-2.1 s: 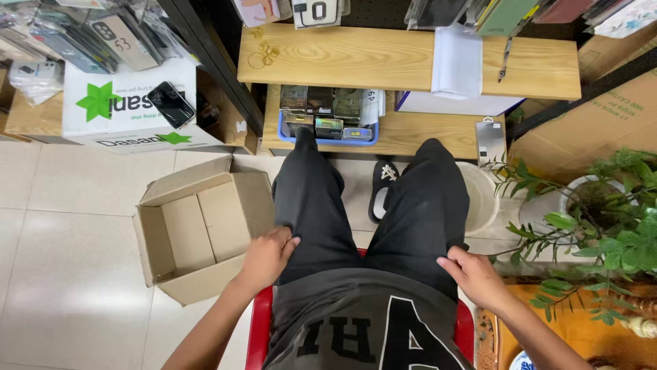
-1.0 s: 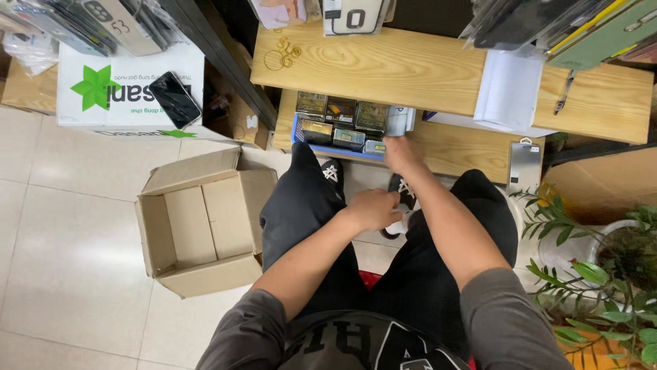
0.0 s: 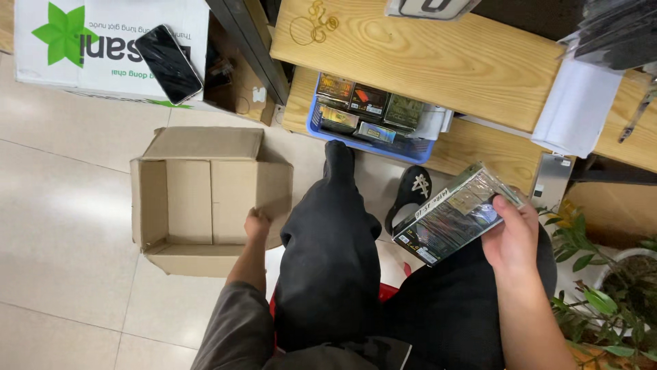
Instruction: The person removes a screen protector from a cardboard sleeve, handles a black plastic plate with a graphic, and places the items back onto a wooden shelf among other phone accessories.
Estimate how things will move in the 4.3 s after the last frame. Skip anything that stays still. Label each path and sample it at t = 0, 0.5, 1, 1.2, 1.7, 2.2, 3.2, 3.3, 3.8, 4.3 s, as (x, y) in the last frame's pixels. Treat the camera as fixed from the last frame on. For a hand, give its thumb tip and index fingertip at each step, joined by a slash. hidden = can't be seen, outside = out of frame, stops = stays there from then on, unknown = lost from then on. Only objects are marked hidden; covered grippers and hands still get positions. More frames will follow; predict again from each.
green holographic screen protector box: (454, 215) (462, 222) (490, 195) (497, 184) (450, 161) (453, 163) (476, 203) (477, 202) (458, 208) (472, 205)
left hand: (261, 209)/(260, 207) (275, 207)/(260, 197) (487, 260)/(461, 163) (503, 235)/(460, 148) (417, 145)/(464, 132) (416, 153)/(462, 146) (444, 195)/(467, 188) (443, 195)/(467, 187) (427, 198)/(451, 187) (444, 218)/(480, 177)
right hand: (494, 193)/(500, 190) (502, 203)/(515, 186) (519, 176)/(545, 155) (535, 190)/(565, 156) (441, 228)/(467, 209) (444, 234)/(470, 210) (503, 223)/(529, 222) (507, 223)/(530, 221) (499, 230)/(506, 222) (505, 215)/(512, 187)

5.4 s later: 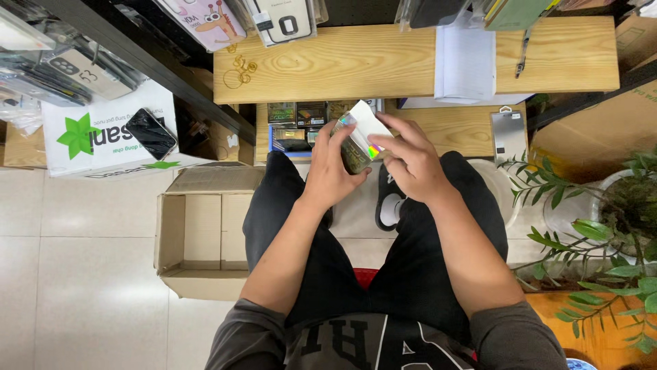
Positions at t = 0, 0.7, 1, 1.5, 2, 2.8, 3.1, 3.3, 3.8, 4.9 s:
green holographic screen protector box: (358, 141) (341, 140) (349, 138) (328, 150) (329, 113) (313, 99) (336, 127) (293, 102) (311, 86) (296, 77)
stack of white-sleeved screen protectors: hidden hidden hidden hidden (371, 146) (374, 119) (385, 133) (385, 114) (421, 81) (371, 149)
left hand: (368, 171)/(352, 124) (363, 161)/(320, 109) (355, 156)/(329, 110) (345, 155)/(361, 110) (372, 129)/(376, 117) (326, 110)/(360, 84) (335, 139)/(371, 111) (294, 133)/(334, 80) (315, 117)/(289, 83) (352, 157)/(392, 153)
right hand: (390, 151)/(370, 138) (362, 168)/(363, 156) (373, 157)/(377, 144) (368, 139)/(373, 122) (386, 120)/(372, 112) (388, 122)/(382, 109) (373, 127)/(368, 114) (399, 117)/(396, 103) (443, 95)/(434, 91) (388, 134)/(398, 93)

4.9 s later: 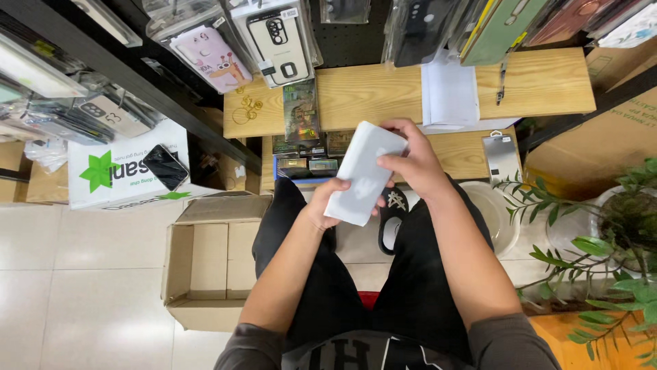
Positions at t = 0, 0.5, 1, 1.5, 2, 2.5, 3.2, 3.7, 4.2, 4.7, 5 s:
stack of white-sleeved screen protectors: (365, 173) (352, 178) (346, 188) (351, 152) (353, 134) (349, 136) (331, 111) (323, 104) stops
single white paper sleeve: hidden hidden hidden hidden hidden (382, 133) (383, 128) (345, 153) (340, 156) (383, 199) (370, 157)
black screen protector with gorilla graphic: hidden hidden hidden hidden hidden hidden hidden hidden (331, 112) (394, 150) (381, 137)
left hand: (348, 181)/(385, 176) (333, 172)/(370, 165) (324, 181)/(368, 181) (307, 133)/(358, 153) (347, 145)/(348, 137) (347, 144)/(347, 138) (337, 133)/(328, 143) (317, 127)/(346, 122) (320, 134)/(364, 149) (377, 169)/(397, 181) (378, 173)/(365, 140)

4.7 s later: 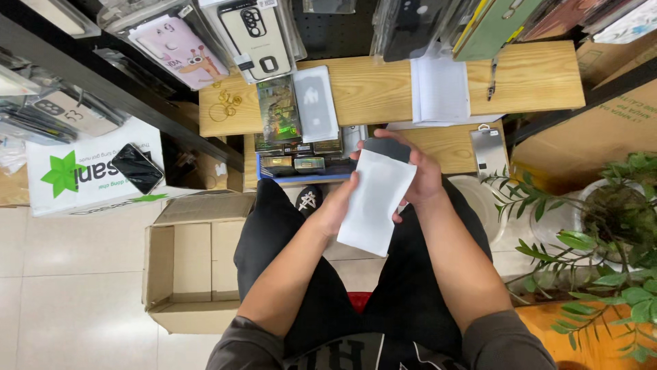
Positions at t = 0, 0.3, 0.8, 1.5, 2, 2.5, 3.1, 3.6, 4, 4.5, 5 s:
single white paper sleeve: (376, 202) (360, 157) (374, 195) (367, 216) (346, 202) (342, 196) (296, 172) (340, 198) (307, 179) (337, 196) (341, 196)
black screen protector with gorilla graphic: (386, 150) (372, 136) (397, 144) (385, 175) (351, 187) (347, 181) (302, 162) (346, 188) (315, 169) (345, 187) (355, 191)
left hand: (369, 172)/(390, 182) (369, 174)/(355, 139) (372, 190)/(372, 173) (357, 198)/(374, 189) (329, 157)/(376, 168) (325, 157)/(357, 158) (271, 145)/(321, 130) (333, 161)/(364, 164) (287, 138)/(332, 134) (325, 150)/(362, 160) (347, 164)/(364, 162)
right hand: (414, 153)/(374, 130) (377, 149)/(373, 119) (421, 155)/(390, 125) (422, 135)/(390, 121) (391, 175)/(387, 123) (356, 192)/(349, 144) (318, 247)/(295, 217) (368, 190)/(357, 144) (323, 255)/(298, 221) (343, 214)/(325, 177) (359, 199)/(351, 148)

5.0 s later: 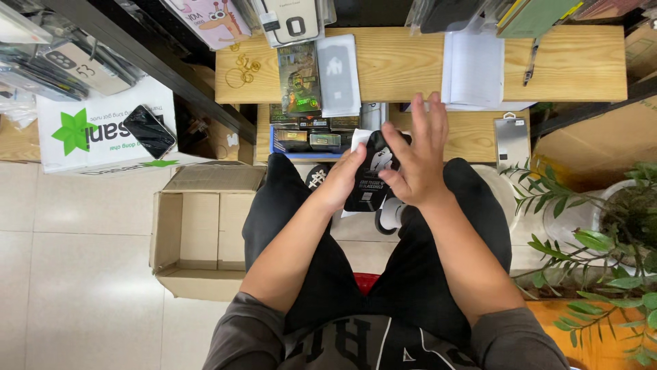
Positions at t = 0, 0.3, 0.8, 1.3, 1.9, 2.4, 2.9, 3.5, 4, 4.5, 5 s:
single white paper sleeve: (361, 175) (361, 172) (367, 170) (342, 154) (330, 146) (336, 149) (334, 148) (330, 153) (364, 170) (372, 145) (354, 147)
black screen protector with gorilla graphic: (376, 171) (369, 165) (361, 165) (325, 141) (318, 132) (332, 134) (329, 133) (342, 137) (377, 159) (382, 151) (418, 156)
left hand: (372, 141)/(387, 141) (357, 135)/(382, 137) (351, 129)/(372, 135) (306, 113)/(342, 107) (287, 112)/(306, 88) (294, 109)/(306, 86) (290, 108)/(306, 84) (316, 113)/(324, 89) (383, 160)/(387, 118) (394, 182)/(371, 109) (369, 145)/(358, 106)
right hand: (382, 178)/(379, 124) (389, 164)/(391, 111) (388, 186)/(381, 130) (363, 229)/(341, 185) (365, 224)/(343, 181) (363, 217)/(344, 176) (368, 214)/(351, 173) (364, 223)/(341, 183) (391, 185)/(374, 139) (393, 171)/(391, 114) (459, 134)/(405, 110)

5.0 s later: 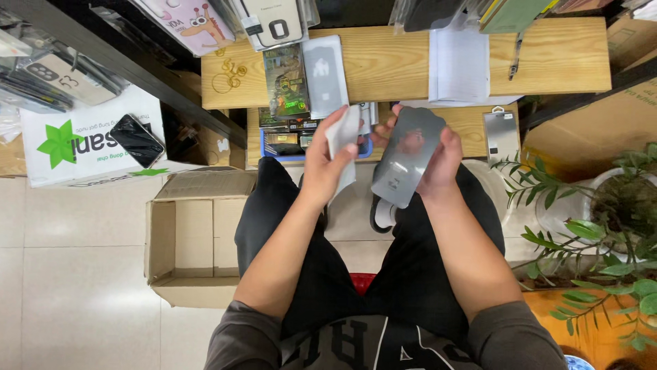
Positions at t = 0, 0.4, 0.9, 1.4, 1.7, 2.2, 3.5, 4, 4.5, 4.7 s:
single white paper sleeve: (343, 150) (340, 156) (343, 159) (368, 143) (353, 174) (329, 166) (359, 202) (361, 178) (375, 200) (380, 202)
black screen protector with gorilla graphic: (408, 156) (410, 158) (402, 153) (383, 138) (366, 152) (332, 144) (376, 185) (456, 136) (430, 140) (421, 133)
left hand: (358, 148)/(346, 109) (336, 136)/(346, 111) (337, 133)/(354, 116) (368, 153)/(373, 119) (349, 143)/(378, 138) (299, 120)/(357, 118) (367, 148)/(397, 172) (377, 163)/(376, 167) (394, 184)/(392, 184) (390, 174)/(395, 179)
right hand: (447, 133)/(393, 110) (458, 132)/(401, 108) (444, 119)/(403, 96) (377, 150)/(397, 109) (408, 136)/(405, 105) (353, 225)/(331, 190) (420, 176)/(370, 131) (506, 108)/(445, 87) (477, 107)/(429, 87) (462, 106)/(428, 83)

